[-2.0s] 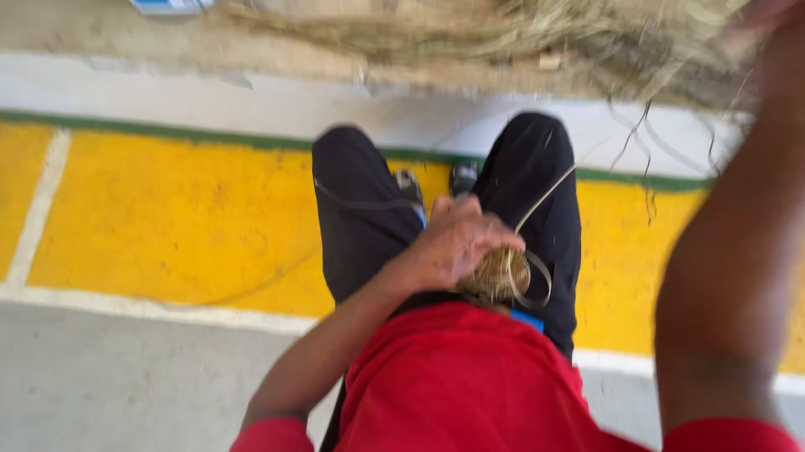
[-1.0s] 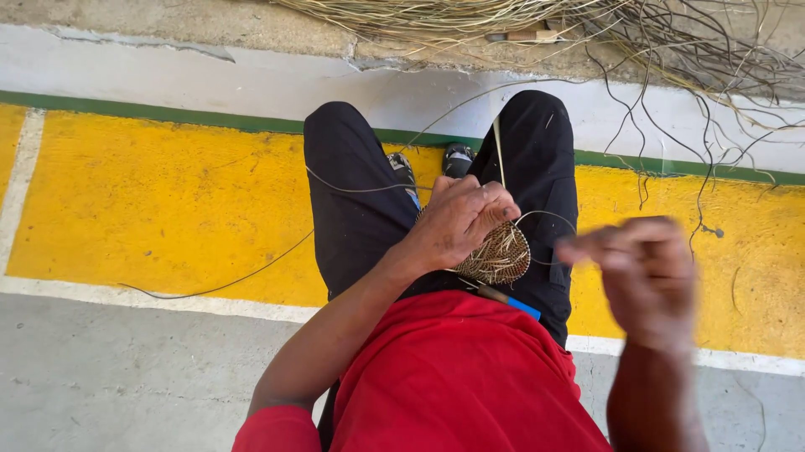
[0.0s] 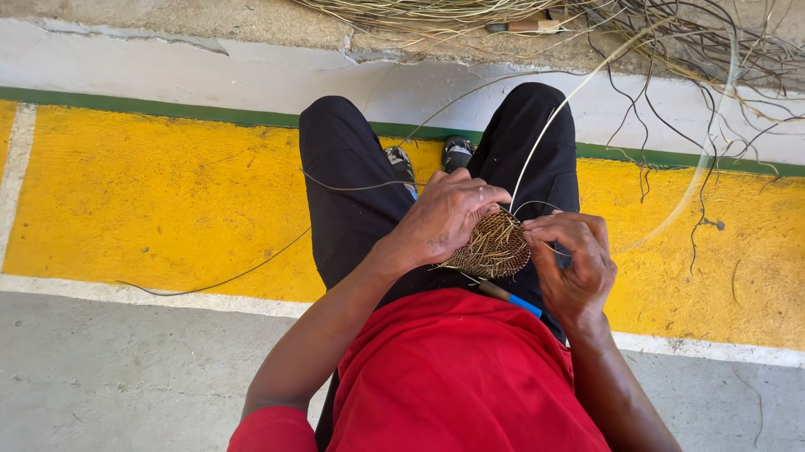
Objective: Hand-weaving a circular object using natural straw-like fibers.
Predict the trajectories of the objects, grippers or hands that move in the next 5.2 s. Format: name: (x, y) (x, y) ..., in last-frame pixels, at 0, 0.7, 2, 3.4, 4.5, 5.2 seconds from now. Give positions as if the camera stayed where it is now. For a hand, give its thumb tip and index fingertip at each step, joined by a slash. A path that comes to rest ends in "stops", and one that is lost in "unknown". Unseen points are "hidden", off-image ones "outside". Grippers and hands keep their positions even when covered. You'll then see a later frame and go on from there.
round woven straw piece: (491, 245) (493, 251) (500, 249) (496, 262) (490, 255) (494, 247)
long pale weaving fiber: (616, 53) (559, 96) (495, 331) (537, 187) (516, 252) (563, 164)
left hand: (491, 211)/(507, 203) (484, 229)/(501, 223) (496, 234)/(509, 227) (491, 244)/(516, 246) (489, 241)/(515, 239) (500, 211)/(509, 212)
right hand: (524, 234)/(535, 234) (557, 186)/(548, 180) (519, 187)/(512, 193) (600, 99)/(575, 124) (533, 204)/(525, 200) (732, 49)/(700, 50)

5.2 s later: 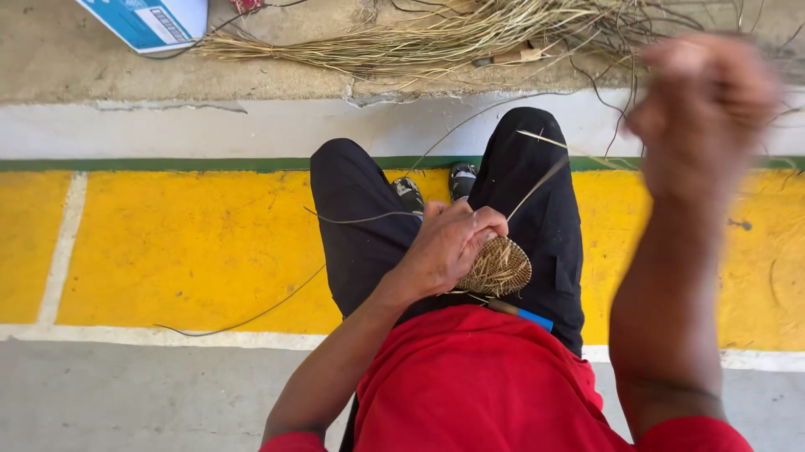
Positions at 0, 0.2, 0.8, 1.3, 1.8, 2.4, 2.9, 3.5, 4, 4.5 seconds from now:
round woven straw piece: (492, 266) (487, 261) (487, 263) (482, 265) (474, 254) (477, 258) (472, 263) (477, 290) (480, 279) (486, 284)
long pale weaving fiber: (541, 182) (518, 170) (581, 316) (594, 316) (597, 236) (475, 108) (477, 99) (502, 304) (470, 373) (464, 356)
left hand: (494, 231)/(503, 231) (494, 224)/(501, 224) (508, 229)/(509, 215) (503, 220)/(508, 220) (491, 198)/(482, 215) (475, 217)/(477, 211) (478, 235)/(477, 220) (462, 289)/(463, 280) (467, 271)/(471, 264) (472, 272)/(498, 262)
right hand: (673, 63)/(647, 66) (677, 214)/(641, 212) (520, 235)/(509, 228) (532, 229)/(518, 232) (717, 264)/(683, 234) (531, 231)/(543, 224) (500, 237)/(509, 233) (481, 282)/(473, 278) (497, 270)/(501, 270) (510, 252)/(500, 240)

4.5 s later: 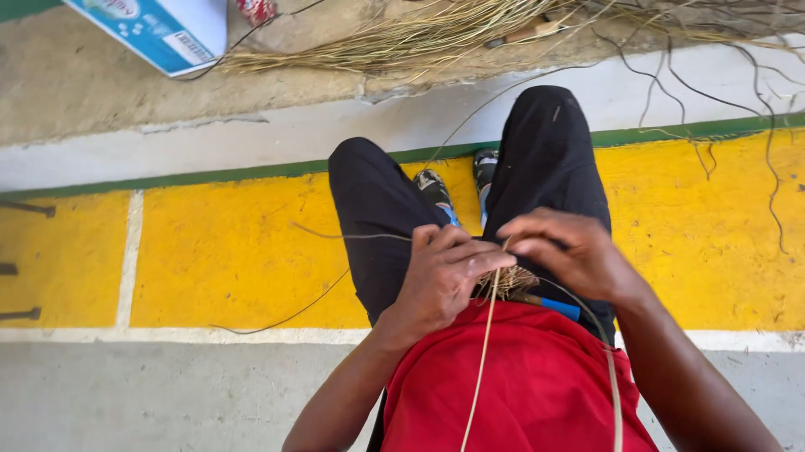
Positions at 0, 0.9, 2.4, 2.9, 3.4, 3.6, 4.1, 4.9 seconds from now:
round woven straw piece: (502, 279) (514, 274) (507, 260) (498, 255) (504, 254) (501, 257) stops
long pale weaving fiber: (484, 352) (555, 181) (523, 142) (619, 233) (495, 90) (461, 90) (463, 86) (453, 175)
left hand: (487, 267)/(512, 255) (507, 263)/(529, 253) (516, 229)/(511, 216) (505, 210)/(496, 232) (500, 221)/(499, 215) (507, 237)/(499, 219) (511, 241)/(499, 224) (497, 240)/(497, 234)
right hand: (526, 243)/(516, 230) (605, 76)/(587, 102) (612, 237)/(614, 208) (682, 277)/(630, 250) (619, 246)/(616, 232) (564, 234)/(572, 225) (555, 238)/(566, 228) (512, 243)/(515, 238)

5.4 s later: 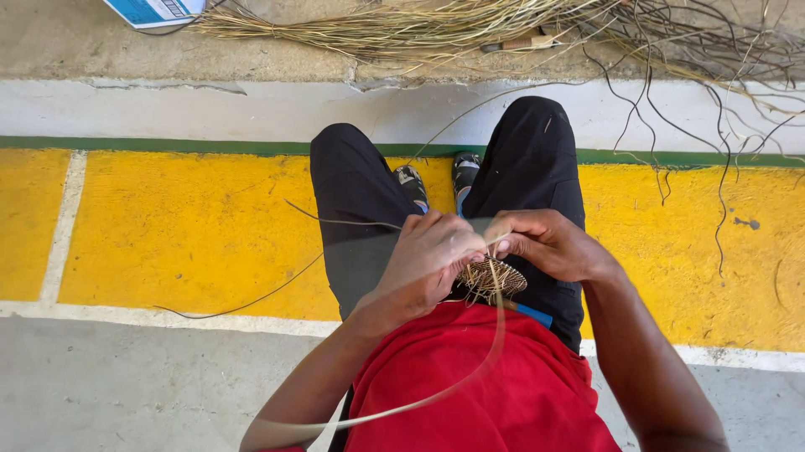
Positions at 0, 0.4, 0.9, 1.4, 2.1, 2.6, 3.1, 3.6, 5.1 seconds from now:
round woven straw piece: (488, 275) (495, 293) (482, 264) (480, 278) (490, 269) (492, 275) (500, 265) (500, 267) (486, 256)
long pale weaving fiber: (472, 374) (493, 163) (551, 144) (510, 167) (526, 301) (550, 434) (512, 357) (506, 222) (467, 175)
left hand: (474, 259)/(479, 251) (481, 281)/(485, 273) (475, 248)/(474, 237) (471, 249)/(476, 238) (477, 264)/(487, 252) (483, 263)/(507, 255) (487, 251)/(512, 242) (482, 251)/(512, 243) (488, 213)/(486, 221)
right hand: (498, 241)/(487, 240) (541, 182)/(530, 184) (505, 270)/(503, 250) (503, 283)/(495, 265) (507, 234)/(523, 254) (506, 218)/(500, 227) (512, 228)/(503, 217) (525, 175)/(518, 157) (561, 263)/(537, 255)

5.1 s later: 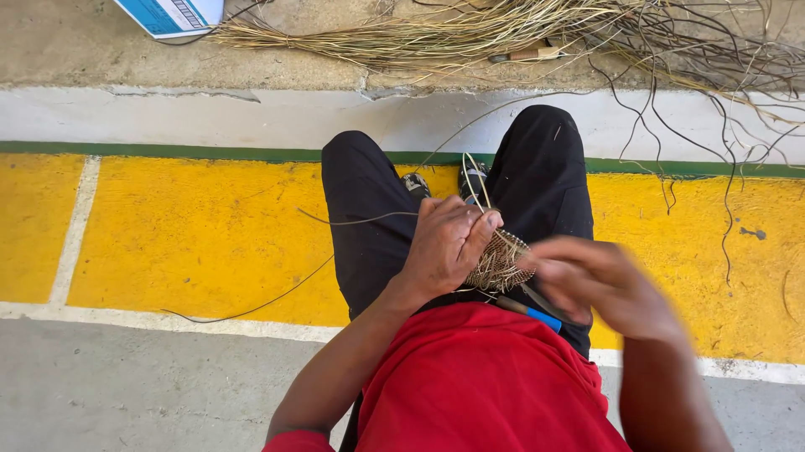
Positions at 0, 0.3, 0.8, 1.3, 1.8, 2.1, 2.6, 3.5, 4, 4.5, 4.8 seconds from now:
round woven straw piece: (493, 261) (492, 253) (490, 262) (492, 264) (492, 264) (492, 265) (486, 268) (483, 266) (488, 274) (498, 294) (490, 299)
long pale weaving fiber: (475, 182) (494, 174) (536, 241) (502, 93) (495, 99) (466, 102) (370, 231) (479, 152) (478, 151) (464, 250) (472, 384)
left hand: (496, 218)/(494, 227) (492, 208)/(498, 214) (488, 221)/(496, 223) (479, 235)/(491, 226) (483, 235)/(489, 225) (483, 237)/(489, 227) (487, 239)/(486, 236) (481, 238)/(484, 233) (484, 249)/(487, 242) (477, 283)/(489, 275) (471, 299)/(483, 290)
right hand: (568, 270)/(544, 261) (672, 277)/(648, 256) (588, 271)/(566, 266) (518, 248)/(528, 241) (524, 247)/(536, 238) (522, 248)/(535, 239) (501, 251)/(509, 242) (497, 247)/(502, 240) (501, 262)/(507, 253) (511, 262)/(506, 259) (498, 301)/(491, 291)

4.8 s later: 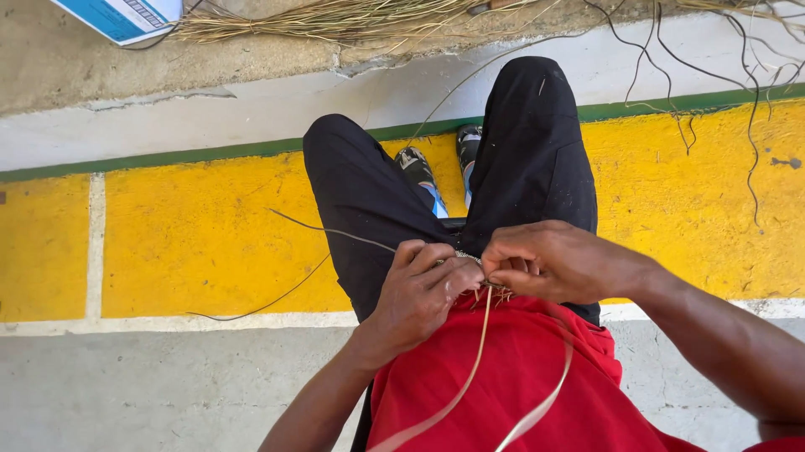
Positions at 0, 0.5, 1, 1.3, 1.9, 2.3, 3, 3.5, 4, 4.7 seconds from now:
round woven straw piece: (485, 281) (493, 270) (491, 266) (494, 266) (503, 271) (505, 262) (505, 261) (515, 258) (502, 242) (493, 234)
long pale weaving fiber: (475, 370) (485, 237) (579, 223) (525, 288) (513, 365) (505, 264) (511, 218) (540, 177) (535, 106) (639, 229)
left hand: (467, 283)/(477, 274) (472, 257)/(490, 245) (482, 255)/(489, 243) (481, 254)/(490, 244) (491, 259)/(518, 248) (489, 252)/(515, 240) (490, 242)/(517, 231) (501, 248)/(525, 242) (494, 209)/(500, 206) (481, 177)/(484, 193)
right hand: (495, 283)/(487, 272) (538, 203)/(535, 210) (498, 226)/(505, 234) (512, 224)/(522, 246) (513, 210)/(519, 230) (526, 96)/(513, 127) (514, 178)/(507, 174) outside (743, 177)/(713, 153) (738, 248)/(687, 234)

